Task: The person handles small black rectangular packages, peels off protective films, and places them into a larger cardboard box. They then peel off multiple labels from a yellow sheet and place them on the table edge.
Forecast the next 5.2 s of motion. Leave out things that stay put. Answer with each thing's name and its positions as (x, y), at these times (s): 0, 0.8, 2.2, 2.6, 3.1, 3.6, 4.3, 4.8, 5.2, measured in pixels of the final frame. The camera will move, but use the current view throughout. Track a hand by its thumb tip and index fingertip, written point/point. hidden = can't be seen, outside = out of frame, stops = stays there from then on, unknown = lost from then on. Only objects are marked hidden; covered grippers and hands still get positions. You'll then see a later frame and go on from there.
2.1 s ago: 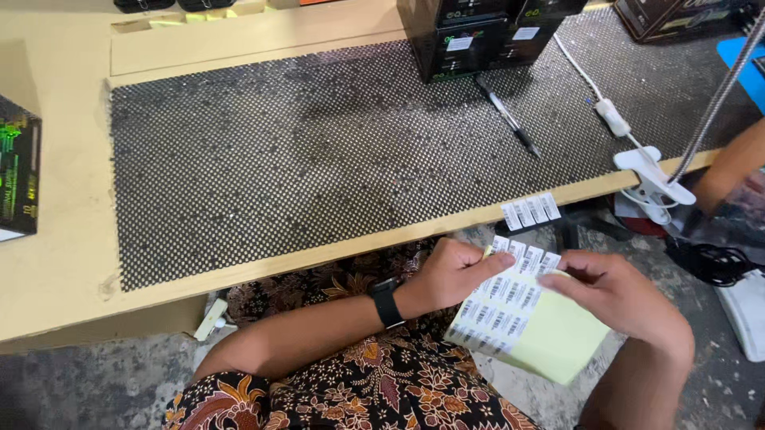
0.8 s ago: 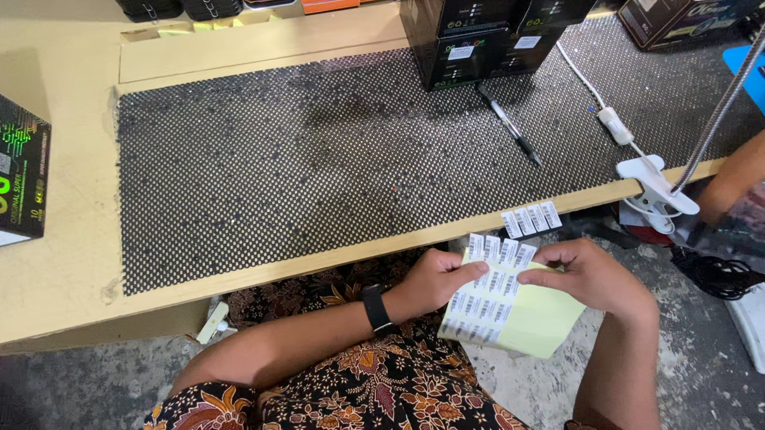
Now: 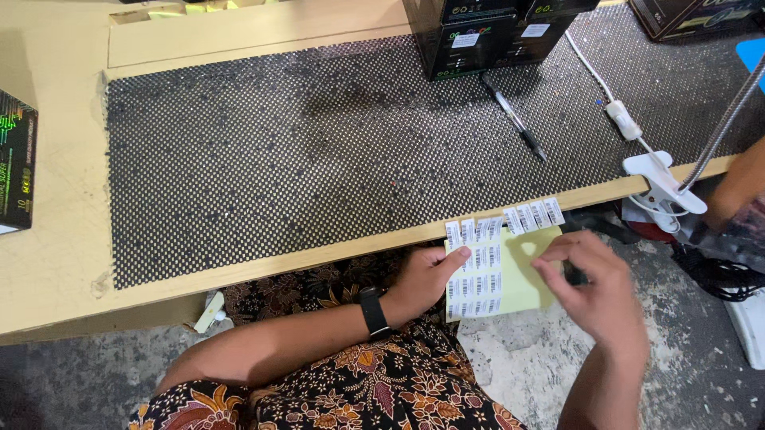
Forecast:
yellow label backing sheet: (500, 272) (540, 265) (487, 307) (477, 292) (477, 310) (464, 310) (445, 297) (451, 282) (483, 268)
row of white barcode labels: (475, 258) (474, 257) (464, 286) (461, 259) (465, 267) (461, 267) (413, 256) (413, 243) (412, 239)
row of white barcode labels: (475, 285) (475, 288) hidden (449, 283) (445, 294) (443, 300) (411, 289) (418, 273) (419, 274)
row of white barcode labels: (473, 308) (478, 315) hidden (432, 298) (427, 316) (423, 327) (406, 319) (417, 303) (413, 306)
left hand: (467, 260)/(460, 287) (482, 249)/(471, 279) (467, 298)/(482, 266) (455, 277)/(440, 284) (451, 273)/(406, 293) (438, 283)/(395, 309) (413, 286)/(391, 312) (410, 274)/(401, 301) (416, 267)/(392, 296)
right hand: (538, 275)/(540, 265) (456, 272)/(464, 237) (505, 302)/(495, 292) (484, 290)/(484, 282) (481, 302)/(488, 298) (480, 311)/(468, 307) (479, 282)/(475, 267) (496, 278)/(495, 269) (406, 300)/(408, 258)

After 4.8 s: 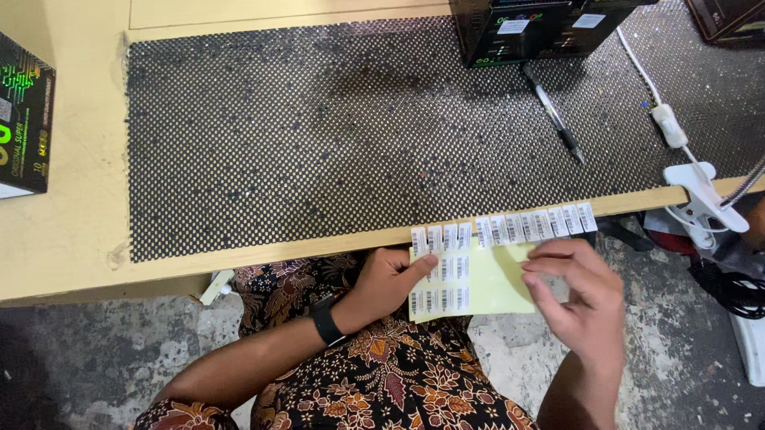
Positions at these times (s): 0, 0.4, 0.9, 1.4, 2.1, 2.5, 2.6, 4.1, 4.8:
yellow label backing sheet: (476, 281) (511, 270) (521, 273) (473, 333) (429, 315) (421, 318) (421, 313) (419, 312) (433, 308)
row of white barcode labels: (441, 269) (442, 270) (449, 295) (456, 323) (402, 272) (394, 289) (396, 284) (396, 281) (406, 281)
row of white barcode labels: (439, 300) (434, 302) (433, 308) (456, 350) (400, 296) (396, 304) (392, 299) (389, 308) (406, 306)
left hand: (433, 269)/(422, 296) (440, 262)/(412, 290) (442, 271)/(413, 293) (452, 331)/(425, 339) (395, 280)/(359, 294) (386, 303)/(387, 272) (381, 288)/(384, 279) (380, 294)/(373, 287) (395, 302)/(346, 308)
right hand: (527, 281)/(526, 272) (432, 297)/(438, 255) (417, 284)/(424, 239) (455, 333)/(444, 271) (434, 300)/(435, 274) (435, 301)/(424, 292) (431, 301)/(425, 285) (428, 310)/(430, 280) (441, 315)/(442, 312)

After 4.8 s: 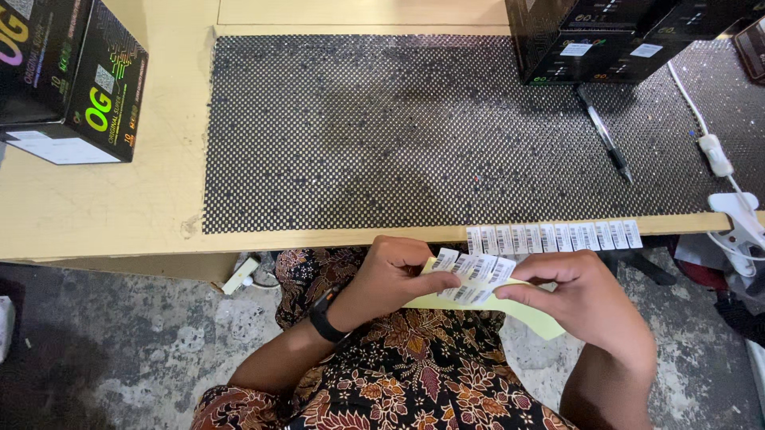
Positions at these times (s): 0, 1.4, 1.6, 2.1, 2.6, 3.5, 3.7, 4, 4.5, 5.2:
yellow label backing sheet: (493, 297) (470, 274) (473, 272) (477, 274) (481, 274) (439, 297) (439, 297) (480, 317) (476, 307) (465, 293)
row of white barcode labels: (475, 266) (432, 243) stops
row of white barcode labels: (465, 294) (435, 274) (437, 272) (435, 272) (428, 277) (436, 305) (439, 312) (448, 316) (462, 291) (469, 276)
left hand: (457, 288)/(407, 290) (431, 258)/(395, 294) (430, 260)/(409, 291) (433, 257)/(406, 289) (426, 252)/(406, 287) (440, 325)/(414, 323) (440, 324)/(415, 318) (446, 331)/(432, 317) (442, 298)/(446, 277) (440, 280)/(450, 267)
right hand: (498, 305)/(497, 304) (517, 281)/(511, 270) (541, 301)/(546, 309) (427, 285)/(434, 239) (413, 302)/(423, 242) (413, 310)/(425, 242) (427, 307)/(439, 240) (493, 310)/(482, 256) (506, 312)/(488, 288) (500, 296)/(502, 293)

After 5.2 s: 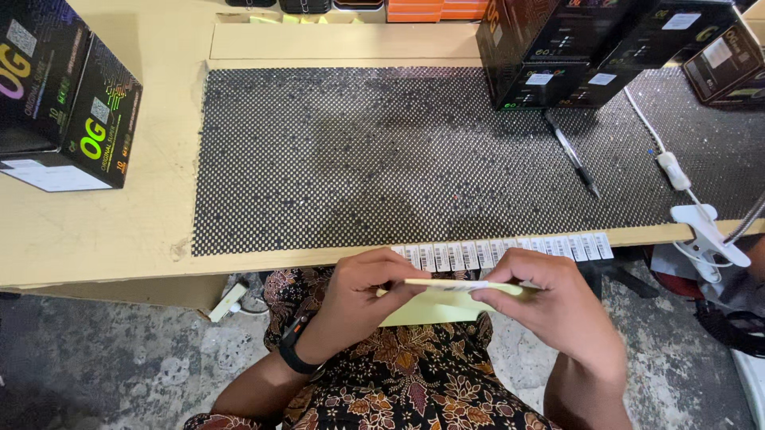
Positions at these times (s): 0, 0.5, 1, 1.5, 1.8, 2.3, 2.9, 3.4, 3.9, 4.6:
yellow label backing sheet: (445, 302) (452, 314) (445, 319) (442, 317) (430, 320) (393, 292) (385, 286) (387, 281) (391, 280) (368, 287)
row of white barcode labels: (447, 287) (438, 296) (436, 292) (432, 284) (420, 295) (385, 320) (356, 281) (358, 266) (360, 263) (358, 258)
left hand: (421, 290)/(428, 278) (418, 303)/(418, 292) (417, 302)/(394, 316) (422, 297)/(376, 317) (411, 306)/(368, 322) (360, 318)/(367, 317) (350, 293)/(350, 303) (346, 283)/(347, 294) (355, 274)/(322, 306) (352, 271)/(351, 294)
right hand: (478, 305)/(480, 302) (468, 320)/(464, 317) (464, 327)/(467, 323) (464, 317)/(457, 317) (453, 324)/(451, 320) (409, 334)/(409, 321) (422, 288)/(425, 302) (437, 283)/(443, 286) (434, 352)/(424, 326) (349, 306)/(351, 266)

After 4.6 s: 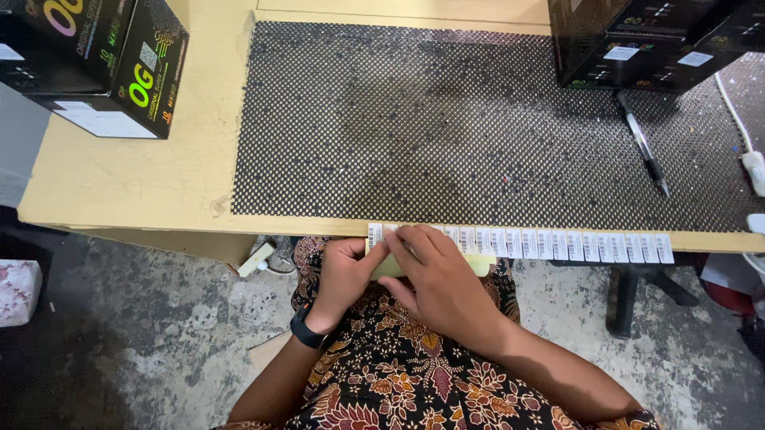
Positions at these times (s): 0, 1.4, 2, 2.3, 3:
yellow label backing sheet: (400, 265) (385, 268) (353, 322) (366, 324) (371, 310)
left hand: (385, 247)/(383, 270) (361, 307)/(369, 304) (310, 364)/(333, 339) (308, 358)/(334, 335) (324, 300)/(343, 290)
right hand: (383, 284)/(388, 242) (447, 291)/(442, 254) (565, 271)/(567, 238) (651, 249)/(652, 236) (614, 287)/(590, 253)

